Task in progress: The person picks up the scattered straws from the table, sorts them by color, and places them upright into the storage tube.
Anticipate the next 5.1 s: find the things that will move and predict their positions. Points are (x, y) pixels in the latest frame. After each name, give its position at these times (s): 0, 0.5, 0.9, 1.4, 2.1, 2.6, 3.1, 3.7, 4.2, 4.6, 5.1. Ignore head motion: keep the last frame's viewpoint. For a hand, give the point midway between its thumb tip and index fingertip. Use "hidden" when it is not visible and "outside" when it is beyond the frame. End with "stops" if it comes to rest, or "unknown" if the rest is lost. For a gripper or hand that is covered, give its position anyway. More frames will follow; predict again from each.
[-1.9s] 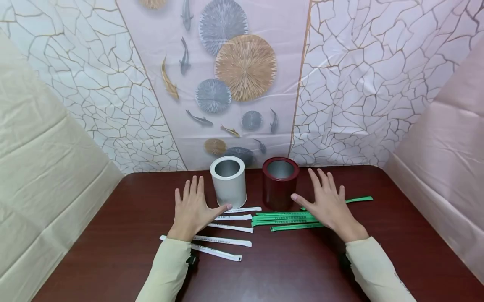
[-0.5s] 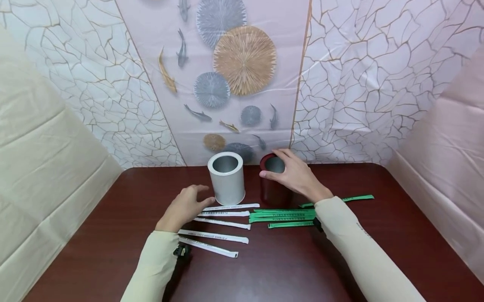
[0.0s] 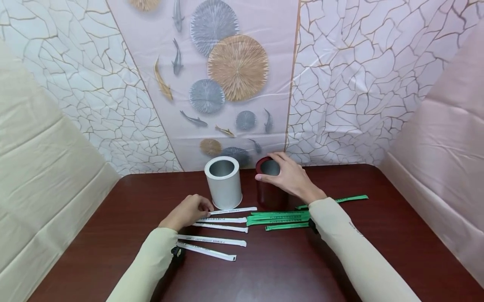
white wrapped straw: (226, 211) (222, 203) (222, 182) (233, 131) (253, 137) (256, 154) (261, 166) stops
white wrapped straw: (213, 221) (213, 221) (213, 221) (213, 221) (213, 221) (213, 221) (213, 221) (213, 221) (213, 221) (212, 220) (216, 188)
left hand: (216, 212) (215, 206) (218, 188) (236, 146) (262, 143) (263, 160) (244, 166) (218, 206) (219, 219) (217, 218) (220, 190)

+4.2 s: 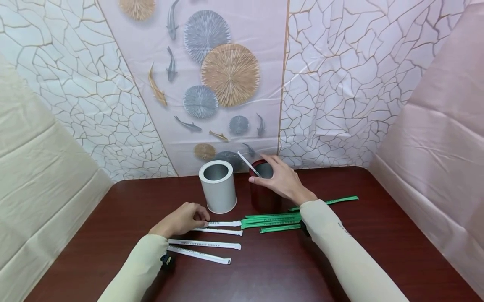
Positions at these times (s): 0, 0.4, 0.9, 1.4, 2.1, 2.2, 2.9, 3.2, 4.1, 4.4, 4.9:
white wrapped straw: (207, 224) (207, 223) (210, 191) (229, 146) (258, 159) (262, 163) stops
left hand: (213, 222) (211, 221) (214, 193) (235, 146) (264, 158) (267, 163) (241, 171) (208, 179) (210, 229) stops

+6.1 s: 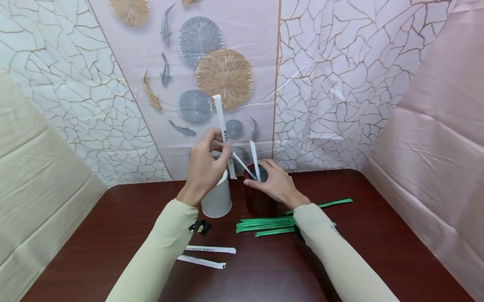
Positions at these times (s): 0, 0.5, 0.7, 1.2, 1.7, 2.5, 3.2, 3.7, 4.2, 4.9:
white wrapped straw: (225, 138) (242, 152) (243, 162) (250, 173) stops
white wrapped straw: (196, 248) (196, 248) (196, 248) (196, 248) (196, 248) (196, 248) (196, 251) (197, 251) (210, 202) (248, 137)
left hand: (234, 141) (252, 155) (252, 165) (222, 175) (203, 221) (205, 245) (205, 248) (205, 249) (219, 202) (254, 135)

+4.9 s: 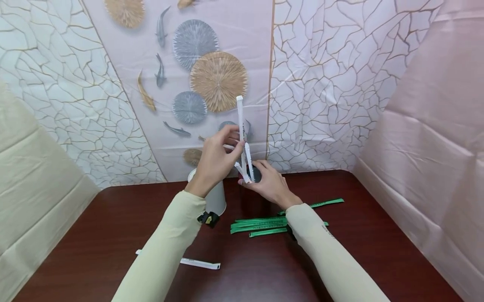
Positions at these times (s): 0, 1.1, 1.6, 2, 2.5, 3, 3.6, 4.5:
white wrapped straw: (242, 138) (257, 170) stops
white wrapped straw: (180, 260) (180, 260) (180, 260) (179, 260) (183, 249) (202, 174) (235, 116) (259, 166)
left hand: (249, 136) (205, 193) (191, 246) (192, 257) (195, 247) (214, 169) (241, 115) (261, 162)

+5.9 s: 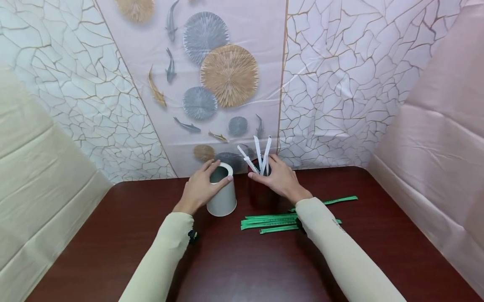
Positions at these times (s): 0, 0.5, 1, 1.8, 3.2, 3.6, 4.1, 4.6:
green wrapped straw: (325, 203) (325, 203) (325, 203) (321, 204) (221, 138) (205, 166) (212, 165) (212, 165)
right hand: (259, 168) (265, 158) (309, 165) (324, 203) (224, 139) (213, 174) (242, 184) (291, 207)

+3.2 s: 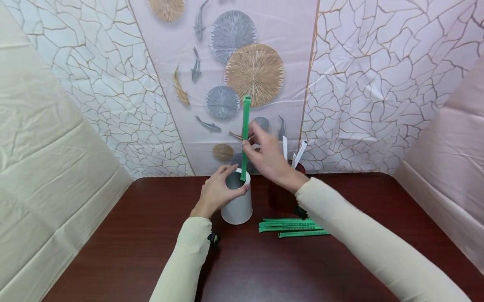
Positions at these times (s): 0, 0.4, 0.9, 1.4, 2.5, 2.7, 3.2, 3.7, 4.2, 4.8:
green wrapped straw: (245, 138) (227, 166) (235, 166) stops
green wrapped straw: (301, 220) (301, 220) (301, 220) (301, 220) (284, 164) (263, 134) (229, 161) (223, 180) stops
right hand: (248, 140) (233, 174) (264, 185) (312, 211) (287, 169) (266, 142) (230, 161) (236, 176) (295, 205) (302, 226)

